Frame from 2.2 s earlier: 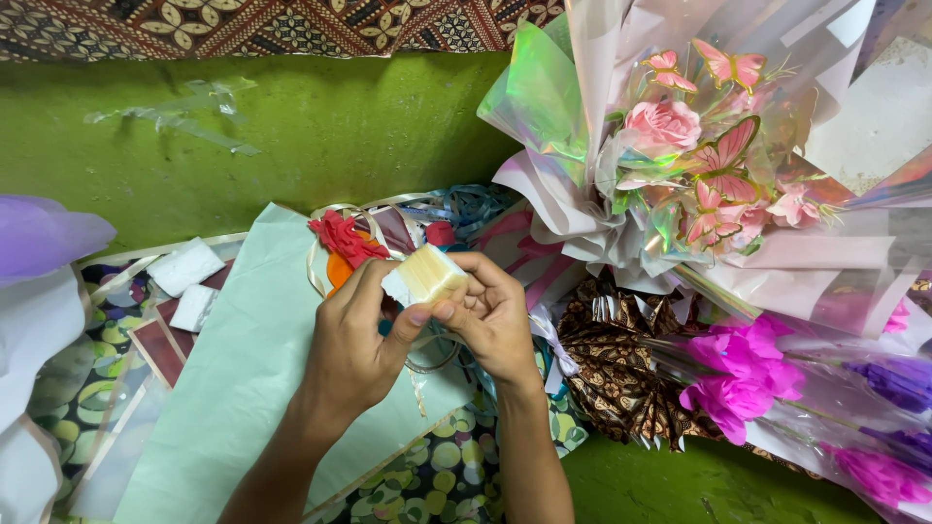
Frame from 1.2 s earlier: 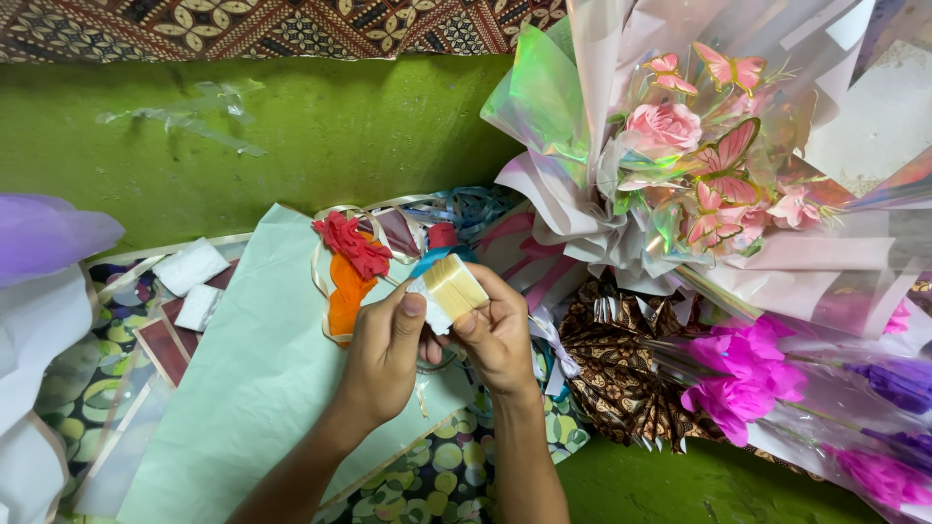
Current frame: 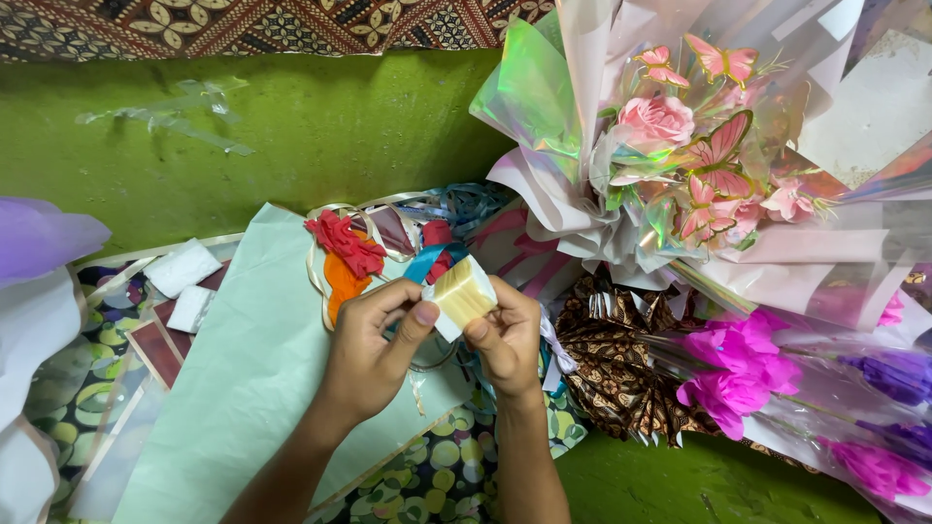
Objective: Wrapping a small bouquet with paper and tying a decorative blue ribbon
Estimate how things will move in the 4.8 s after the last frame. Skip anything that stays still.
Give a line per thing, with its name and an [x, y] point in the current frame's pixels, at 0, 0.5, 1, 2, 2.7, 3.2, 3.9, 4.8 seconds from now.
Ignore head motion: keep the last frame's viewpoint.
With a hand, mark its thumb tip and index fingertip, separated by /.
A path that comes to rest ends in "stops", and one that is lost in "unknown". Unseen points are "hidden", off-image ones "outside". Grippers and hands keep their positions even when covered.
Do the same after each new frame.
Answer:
small white foam block: [459, 297] [444, 322] [439, 317] [434, 319] [422, 290] [435, 324] [441, 307] [429, 312]
cream satin ribbon: [467, 303] [457, 332] [454, 328] [447, 321] [450, 320] [470, 335] [453, 308] [446, 313]
left hand: [435, 303]/[436, 325] [446, 334]/[442, 286] [443, 327]/[448, 283] [446, 334]/[445, 283] [406, 307]/[431, 265] [446, 344]/[453, 289] [449, 328]/[453, 266] [459, 341]/[444, 258]
right hand: [469, 318]/[457, 292] [472, 342]/[442, 305] [458, 338]/[455, 321] [441, 322]/[430, 315] [474, 331]/[483, 347] [481, 325]/[489, 340] [453, 299]/[437, 305] [452, 300]/[427, 310]

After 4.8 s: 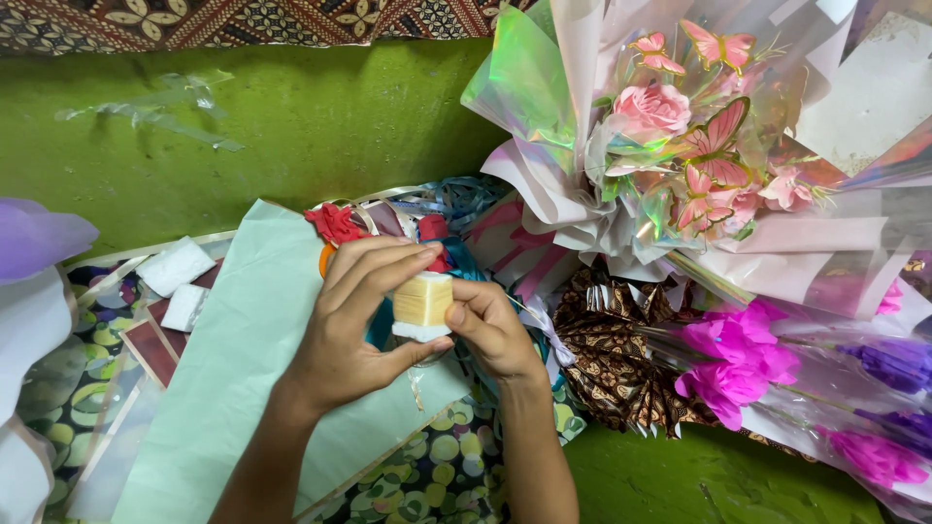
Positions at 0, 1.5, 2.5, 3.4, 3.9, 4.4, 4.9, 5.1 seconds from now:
small white foam block: [422, 307] [420, 306] [419, 303] [392, 290] [413, 323] [418, 343] [407, 323] [407, 317]
cream satin ribbon: [440, 309] [445, 310] [463, 310] [436, 331] [465, 325] [441, 348] [442, 324] [436, 335]
left hand: [453, 337]/[436, 252] [444, 318]/[434, 276] [438, 307]/[427, 285] [367, 289]/[401, 253] [420, 322]/[424, 292] [442, 398]/[402, 309] [426, 345]/[426, 286] [432, 352]/[422, 286]
right hand: [446, 295]/[421, 305] [446, 299]/[447, 316] [489, 299]/[513, 311] [478, 351]/[508, 370] [488, 314]/[510, 331] [456, 356]/[408, 333] [424, 336]/[423, 327] [448, 331]/[449, 332]

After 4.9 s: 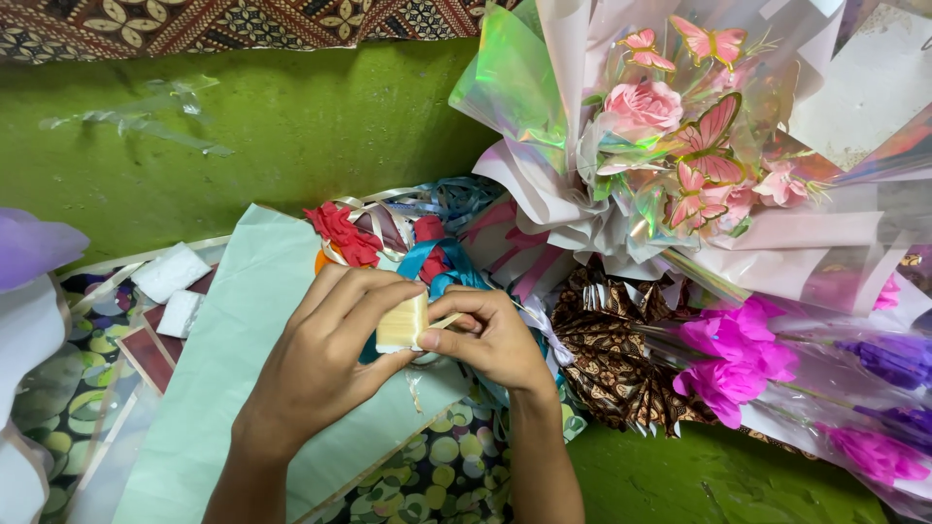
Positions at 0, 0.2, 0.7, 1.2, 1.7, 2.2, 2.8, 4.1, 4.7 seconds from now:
small white foam block: [402, 325] [400, 318] [405, 319] [300, 297] [167, 286] [349, 306] [408, 318] [414, 327] [420, 340]
cream satin ribbon: [437, 325] [431, 336] [425, 332] [391, 315] [360, 348] [401, 335] [439, 344] [447, 338] [444, 349]
left hand: [421, 346]/[420, 287] [426, 353]/[415, 287] [412, 364]/[385, 286] [342, 330]/[293, 253] [157, 341]/[147, 234] [377, 341]/[353, 261] [431, 349]/[418, 278] [444, 358]/[430, 294] [439, 387]/[415, 307]
right hand: [419, 337]/[418, 328] [443, 332]/[444, 332] [437, 337]/[416, 333] [416, 329]/[447, 340] [517, 393]/[522, 393] [490, 383]/[489, 316] [453, 348]/[472, 368] [458, 323]/[442, 337] [457, 342]/[405, 336]

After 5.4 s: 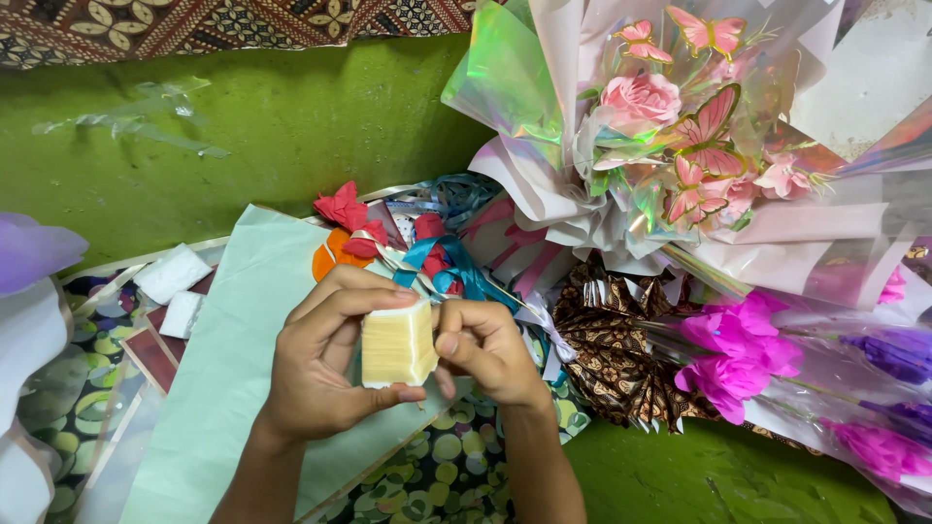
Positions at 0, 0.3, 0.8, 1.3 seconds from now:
small white foam block: [398, 345] [402, 339] [404, 323] [426, 326]
cream satin ribbon: [428, 354] [425, 348] [424, 336] [446, 337]
left hand: [421, 395]/[407, 301] [413, 391]/[401, 300] [427, 330]/[419, 287] [455, 363]/[428, 279]
right hand: [438, 342]/[453, 357] [444, 342]/[386, 338] [429, 334]/[454, 340] [459, 332]/[470, 345]

